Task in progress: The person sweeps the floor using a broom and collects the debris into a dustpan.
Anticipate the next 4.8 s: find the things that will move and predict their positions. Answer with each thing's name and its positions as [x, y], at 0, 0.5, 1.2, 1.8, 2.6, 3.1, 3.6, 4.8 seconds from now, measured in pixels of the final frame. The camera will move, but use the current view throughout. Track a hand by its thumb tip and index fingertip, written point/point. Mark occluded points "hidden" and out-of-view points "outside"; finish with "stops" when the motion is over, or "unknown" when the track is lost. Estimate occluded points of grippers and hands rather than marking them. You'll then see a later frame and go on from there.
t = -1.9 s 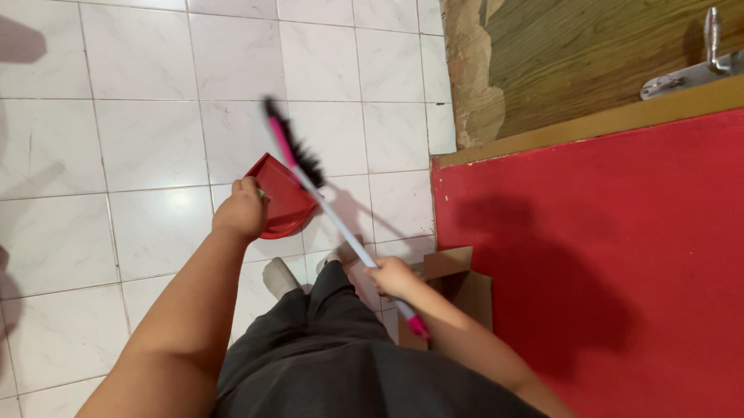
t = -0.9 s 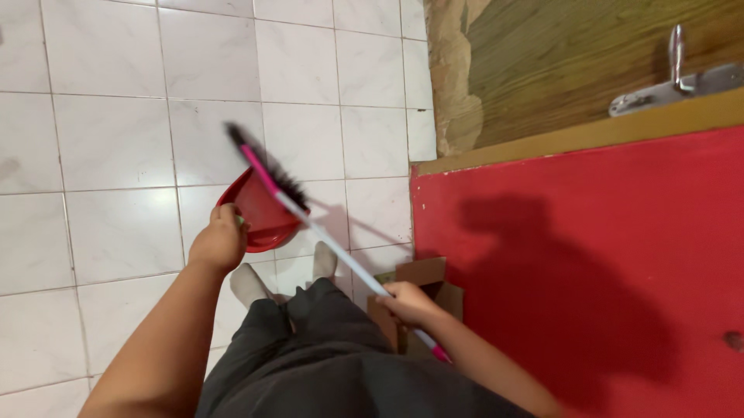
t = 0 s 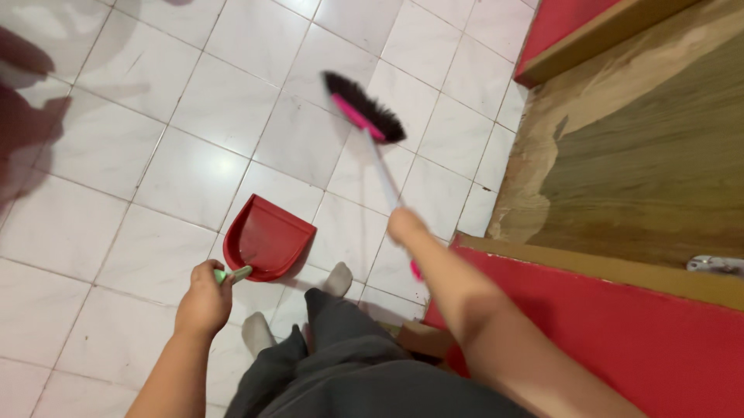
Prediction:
pink and grey broom with black bristles: [377, 157] [279, 274] [351, 282] [383, 316] [349, 388] [419, 328] outside outside
red dustpan with long green handle: [266, 240] [223, 266] [206, 313] [249, 309] [294, 341] [254, 365] [199, 385] outside
left hand: [231, 276]/[218, 267] [204, 294]/[193, 283] [169, 342]/[168, 319] [200, 341]/[196, 322] [253, 360]/[249, 341] [215, 406]/[208, 388] outside/[161, 410] outside
right hand: [395, 225]/[402, 224] [367, 355]/[369, 353] [360, 352]/[368, 354] outside outside [413, 382]/[419, 384] outside outside

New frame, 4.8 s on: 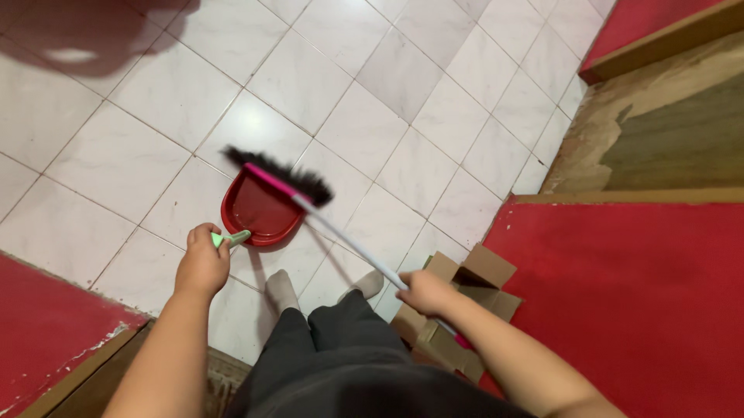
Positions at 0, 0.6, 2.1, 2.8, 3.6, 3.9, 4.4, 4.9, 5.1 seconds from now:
pink and grey broom with black bristles: [331, 226] [456, 233] [403, 195] [329, 317] [517, 247] [565, 248] [573, 229] [562, 226] [573, 231]
red dustpan with long green handle: [262, 211] [314, 221] [244, 332] [249, 342] [402, 248] [462, 208] [512, 150] [554, 143] [570, 142]
left hand: [226, 242]/[214, 233] [265, 243]/[260, 226] [226, 386]/[209, 377] [229, 390]/[211, 381] [362, 271]/[349, 257] [420, 200]/[410, 182] [491, 127]/[483, 113] [545, 126]/[540, 112] [560, 123]/[555, 108]
right hand: [399, 294]/[401, 289] [456, 312]/[458, 314] [443, 264]/[448, 261] [440, 384]/[433, 364] [567, 334]/[550, 317] [623, 308]/[612, 309] [653, 236]/[598, 241] [630, 248]/[624, 246] [633, 255]/[631, 246]

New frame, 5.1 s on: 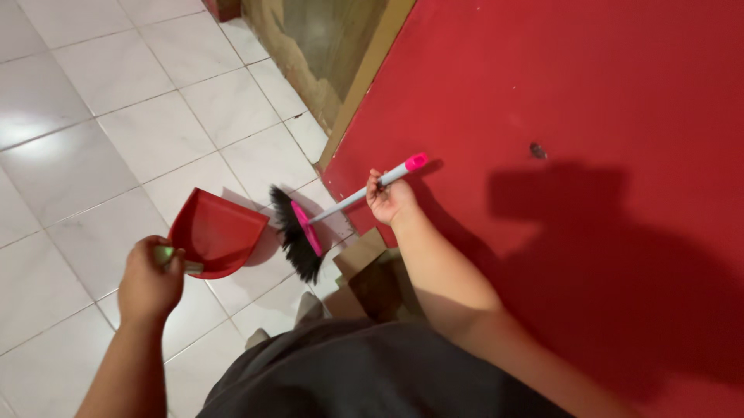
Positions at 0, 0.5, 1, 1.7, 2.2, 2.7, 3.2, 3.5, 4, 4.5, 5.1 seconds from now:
pink and grey broom with black bristles: [343, 204] [363, 188] [358, 200] stops
red dustpan with long green handle: [215, 235] [255, 193] [266, 203] [249, 343] outside outside [420, 410] [421, 379] [414, 372] stops
left hand: [180, 253]/[162, 243] [206, 230]/[192, 223] [226, 223]/[207, 217] [249, 304]/[221, 279] outside outside [337, 389]/[331, 372] [333, 389]/[327, 375] [330, 392]/[324, 380] [313, 396]/[307, 385] [308, 386]/[303, 376]
right hand: [386, 174]/[376, 175] [406, 154]/[399, 154] [404, 176]/[399, 175] [381, 272]/[377, 261] outside outside [505, 353]/[521, 348] [487, 320]/[503, 315] [460, 283]/[482, 271] [443, 256]/[463, 243] [435, 247]/[454, 233]

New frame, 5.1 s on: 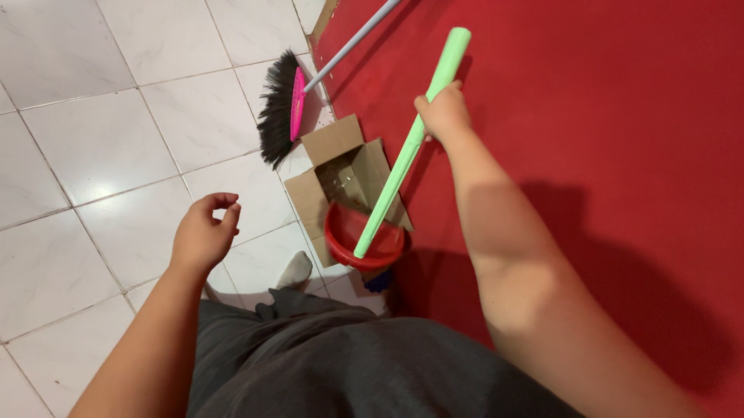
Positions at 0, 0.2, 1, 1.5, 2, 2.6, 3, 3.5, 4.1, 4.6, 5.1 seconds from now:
red dustpan with long green handle: [366, 235] [367, 232] [369, 231] [353, 233] [362, 211] [352, 208] [303, 212] [112, 215] outside outside [42, 82]
left hand: [238, 207]/[235, 200] [245, 203]/[242, 197] [258, 205]/[255, 200] [261, 207]/[258, 201] [266, 207]/[263, 201] [305, 195]/[302, 189] [318, 206]/[302, 164] [173, 208]/[170, 172] [60, 171]/[42, 123] [38, 151]/[16, 97] [81, 57]/[62, 12]
right hand: [422, 97]/[448, 89] [423, 95]/[450, 86] [436, 87]/[465, 80] [443, 86]/[468, 86] [459, 82]/[491, 84] [438, 117]/[476, 109] [346, 161]/[384, 136] [105, 202]/[145, 152] outside/[21, 94] [54, 165]/[46, 73] [304, 66]/[337, 41]

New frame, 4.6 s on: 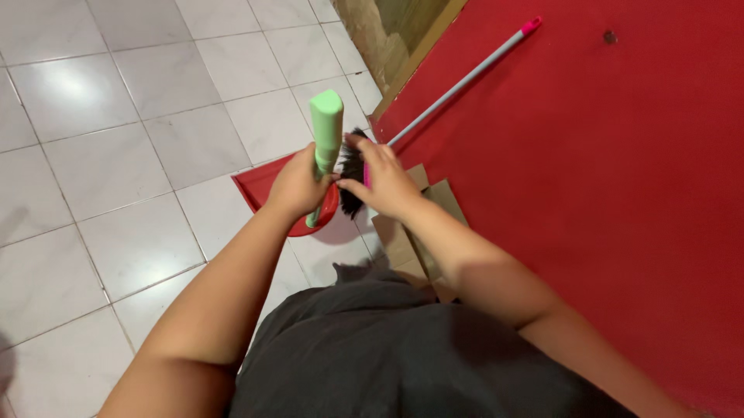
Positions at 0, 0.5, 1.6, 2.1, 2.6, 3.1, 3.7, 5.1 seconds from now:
pink and grey broom with black bristles: [425, 114] [425, 114] [428, 112] [411, 106] [341, 76] [225, 130] [213, 180] [302, 133]
red dustpan with long green handle: [293, 195] [303, 149] [335, 111] [293, 140] [276, 150] [269, 157] [269, 157] [382, 151]
left hand: [336, 177]/[328, 150] [333, 131]/[323, 110] [334, 111]/[320, 103] [309, 152]/[299, 146] [299, 173]/[280, 164] [245, 160]/[219, 136] [247, 173]/[242, 163] [355, 112]/[345, 117]
right hand: [342, 185]/[352, 136] [425, 128]/[441, 111] [463, 81]/[464, 84] [449, 80]/[448, 78] [374, 81]/[368, 73] [255, 128]/[248, 128] [271, 139]/[275, 121] [458, 120]/[451, 122]

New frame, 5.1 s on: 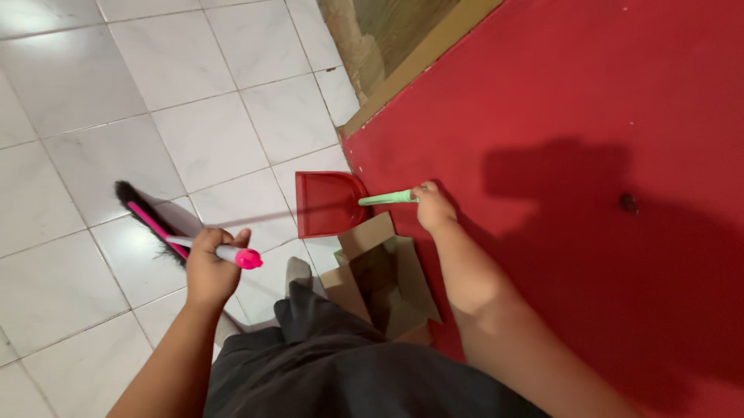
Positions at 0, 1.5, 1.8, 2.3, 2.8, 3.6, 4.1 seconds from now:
pink and grey broom with black bristles: [188, 243] [173, 255] [141, 289] [171, 256] [307, 134] [329, 68] [301, 79]
left hand: [251, 237]/[233, 248] [233, 236]/[216, 224] [197, 281]/[170, 261] [54, 354]/[52, 347] [30, 290]/[34, 286] [132, 103]/[133, 109] [157, 75]/[157, 82]
right hand: [421, 200]/[413, 199] [305, 193]/[301, 187] [174, 263]/[184, 290] [241, 262]/[248, 269] [320, 188]/[331, 188] [382, 136]/[384, 138] [358, 136]/[359, 137]

